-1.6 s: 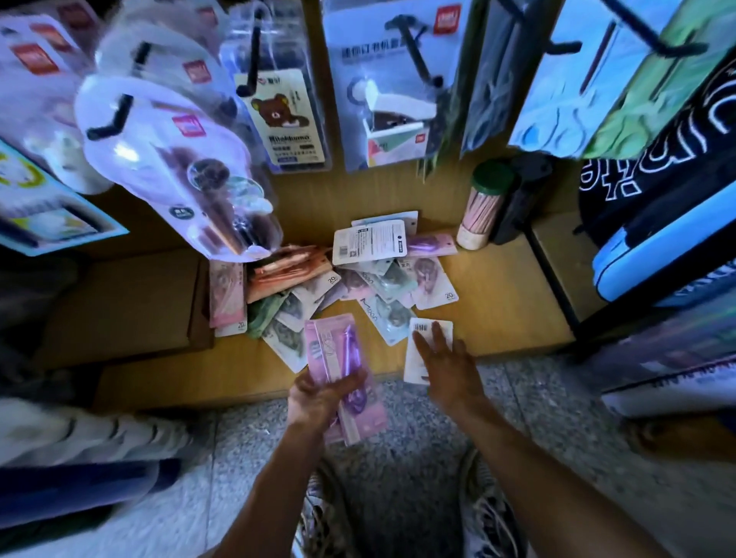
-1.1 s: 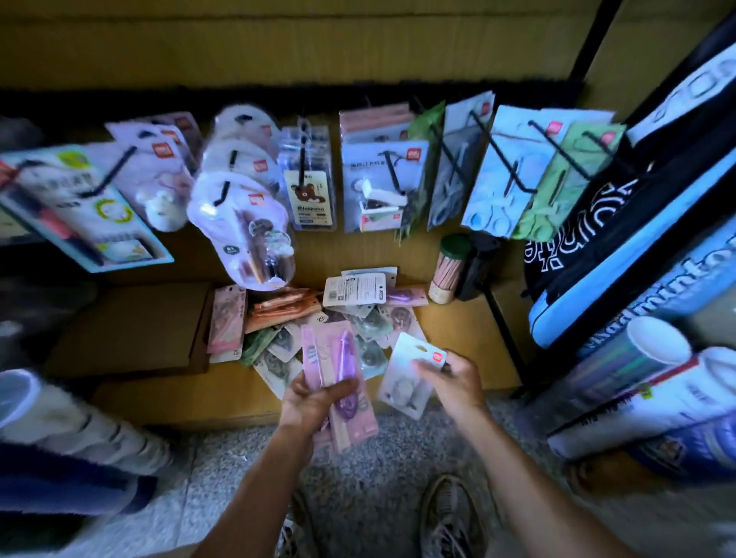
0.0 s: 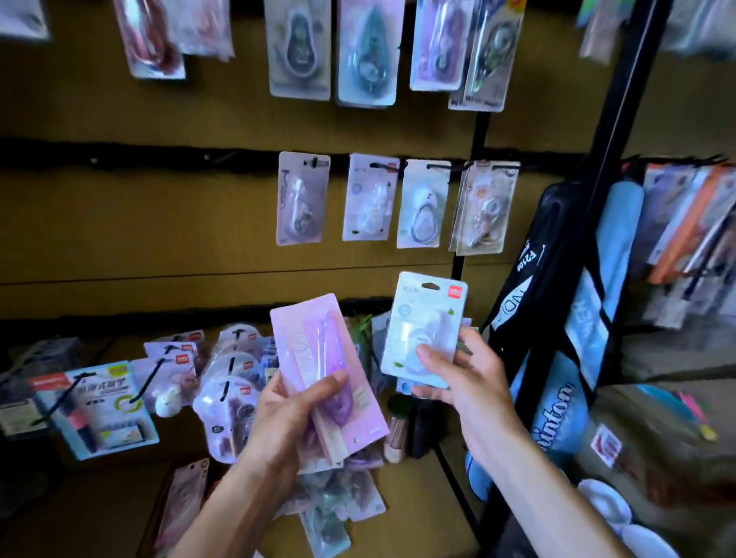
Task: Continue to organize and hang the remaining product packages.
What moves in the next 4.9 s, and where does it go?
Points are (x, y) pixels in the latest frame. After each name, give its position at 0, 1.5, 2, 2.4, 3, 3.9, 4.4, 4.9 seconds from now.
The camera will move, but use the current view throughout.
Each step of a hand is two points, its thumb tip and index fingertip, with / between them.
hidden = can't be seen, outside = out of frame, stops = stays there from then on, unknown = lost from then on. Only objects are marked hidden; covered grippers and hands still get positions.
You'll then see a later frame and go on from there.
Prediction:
white Deli correction tape pack: (423, 329) (394, 224) (380, 203) stops
purple correction tape on pink card: (329, 375) (317, 336) (285, 327) (269, 325) (265, 358) (222, 326) (215, 248) (213, 226)
purple correction tape on pink card: hidden hidden hidden (208, 335) (160, 364) (171, 327) (154, 350) (150, 344)
left hand: (350, 383)/(332, 363) (338, 345)/(317, 328) (307, 335)/(290, 318) (203, 319)/(220, 304) (162, 345)/(158, 334) (210, 329)/(198, 305) (136, 323)/(133, 312) (137, 323)/(143, 314)
right hand: (421, 351)/(429, 332) (394, 232)/(394, 225) (326, 286)/(327, 287) (252, 342)/(266, 330) (285, 398)/(268, 328) (201, 317)/(220, 286) (195, 227)/(216, 203) (203, 205)/(217, 209)

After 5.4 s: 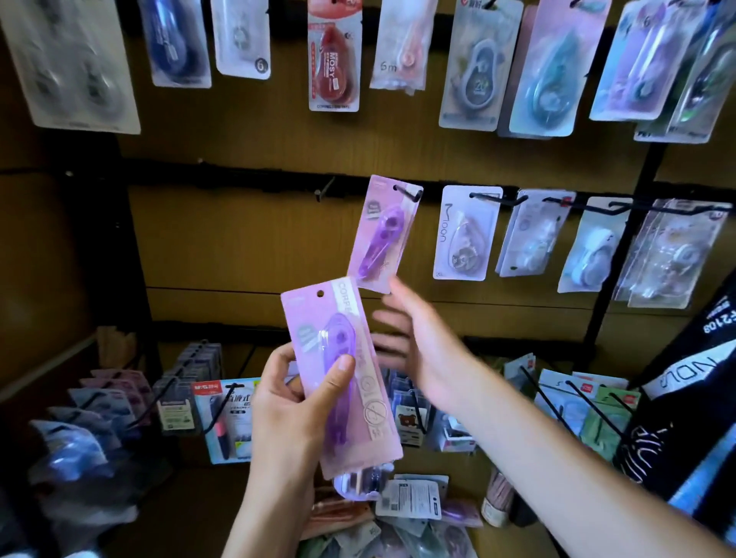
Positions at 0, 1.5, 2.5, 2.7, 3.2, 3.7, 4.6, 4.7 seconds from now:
purple correction tape on pink card: (340, 376) (419, 280) (397, 241) stops
green Moon correction tape pack: hidden hidden hidden hidden hidden (408, 529) outside outside
beige correction tape on white T-9267 card: (408, 498) (408, 498) (408, 498) (408, 498) (408, 498) (406, 501) outside outside
left hand: (347, 363)/(336, 348) (320, 371)/(340, 361) (376, 537)/(383, 533) outside outside outside (497, 547)/outside outside
right hand: (377, 292)/(366, 305) (419, 275)/(430, 256) (449, 534)/(447, 542) outside (416, 505)/(410, 528) (410, 502)/(413, 507) (516, 543)/(511, 519) (528, 532)/(523, 510)

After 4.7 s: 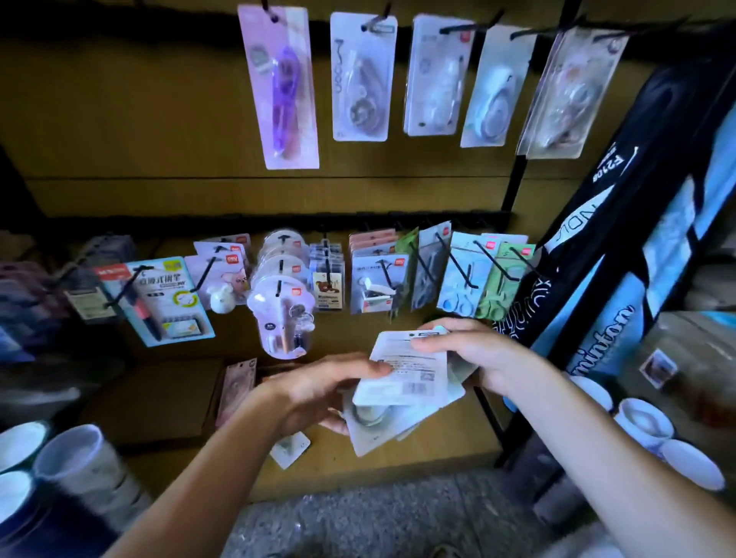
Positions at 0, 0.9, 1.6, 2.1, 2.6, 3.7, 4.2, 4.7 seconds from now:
green Moon correction tape pack: (454, 370) (440, 313) (471, 303) (487, 246) (421, 113) (365, 86) (363, 80) (363, 80)
mint rounded correction tape pack: (379, 420) (374, 361) (345, 344) (342, 323) (319, 298) (310, 297) (295, 235) (312, 237)
beige correction tape on white T-9267 card: (403, 367) (372, 307) (331, 281) (325, 262) (299, 235) (290, 230) (320, 199) (387, 202)
left hand: (393, 372)/(401, 373) (366, 324)/(370, 308) (326, 303)/(329, 274) (329, 277)/(328, 253) (307, 258)/(300, 233) (296, 253)/(289, 230) (335, 272)/(331, 234) (323, 271)/(311, 245)
right hand: (411, 350)/(412, 338) (461, 286)/(452, 292) (472, 288)/(483, 262) (508, 248)/(487, 244) (436, 135)/(430, 152) (361, 97)/(367, 131) (296, 235)/(311, 198) (388, 204)/(394, 201)

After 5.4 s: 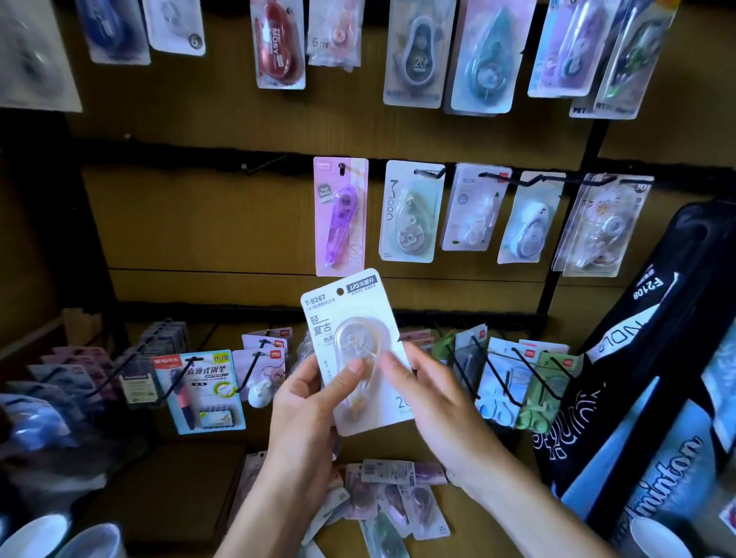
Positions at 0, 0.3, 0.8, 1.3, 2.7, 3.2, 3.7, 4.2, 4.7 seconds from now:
mint rounded correction tape pack: (389, 337) (400, 330) (306, 252) (239, 220) (272, 211) stops
beige correction tape on white T-9267 card: (358, 351) (361, 354) (248, 354) (210, 372) (385, 313) (518, 271) (452, 275) (526, 284) (626, 289)
left hand: (367, 370)/(366, 345) (367, 371)/(371, 343) (255, 353)/(252, 334) (213, 369)/(215, 350) (316, 348)/(343, 333) (376, 352)/(402, 345) (347, 353)/(375, 348) (361, 357)/(387, 351) (379, 358)/(405, 357)
right hand: (384, 353)/(369, 350) (397, 360)/(384, 345) (315, 301)/(347, 235) (232, 256)/(248, 241) (392, 335)/(392, 317) (532, 299)/(518, 287) (472, 306)/(463, 292) (533, 317)/(523, 303) (631, 320)/(626, 305)

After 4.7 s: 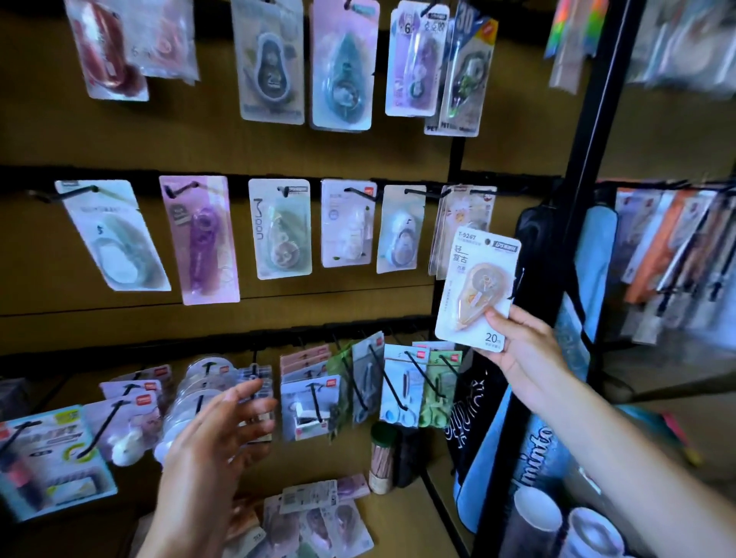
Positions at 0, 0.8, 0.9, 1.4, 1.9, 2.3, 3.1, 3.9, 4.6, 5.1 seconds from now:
beige correction tape on white T-9267 card: (477, 289) (313, 359) (292, 362) (211, 379) (138, 367) outside outside hidden hidden hidden
orange correction tape pack: (202, 534) (202, 534) (202, 534) (202, 534) (202, 534) (202, 534) (202, 534) (202, 534) (262, 516) (301, 504)
left hand: (239, 391)/(271, 384) (288, 406)/(282, 384) (267, 411)/(268, 389) (143, 425)/(162, 406) (53, 443)/(80, 428) outside outside (182, 557)/(197, 543) unknown
right hand: (483, 316)/(478, 303) (336, 387)/(321, 371) (316, 389)/(299, 370) (220, 405)/(212, 415) (165, 434)/(160, 433) (212, 464)/(204, 464) (185, 534)/(187, 534) outside outside (277, 538)/(289, 528)

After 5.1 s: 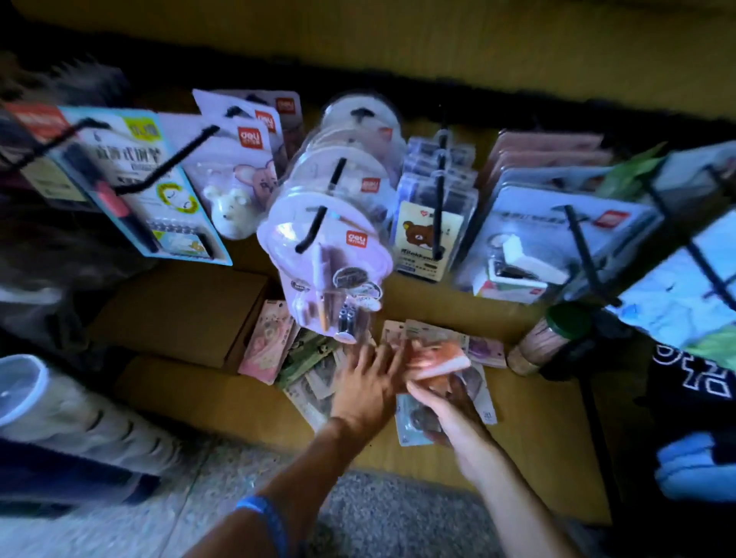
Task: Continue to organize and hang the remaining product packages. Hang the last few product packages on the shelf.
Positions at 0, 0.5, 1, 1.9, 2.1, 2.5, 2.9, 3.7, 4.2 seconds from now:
orange correction tape pack: (435, 358) (524, 459) hidden hidden hidden hidden hidden hidden hidden
orange correction tape pack: hidden (561, 472) (627, 537) (406, 325) hidden hidden outside outside hidden
orange correction tape pack: hidden (573, 518) outside hidden hidden hidden hidden outside hidden
left hand: (394, 388)/(401, 342) (491, 520)/(495, 443) unknown
right hand: (401, 385)/(414, 375) outside/(456, 446) outside/(497, 516) unknown

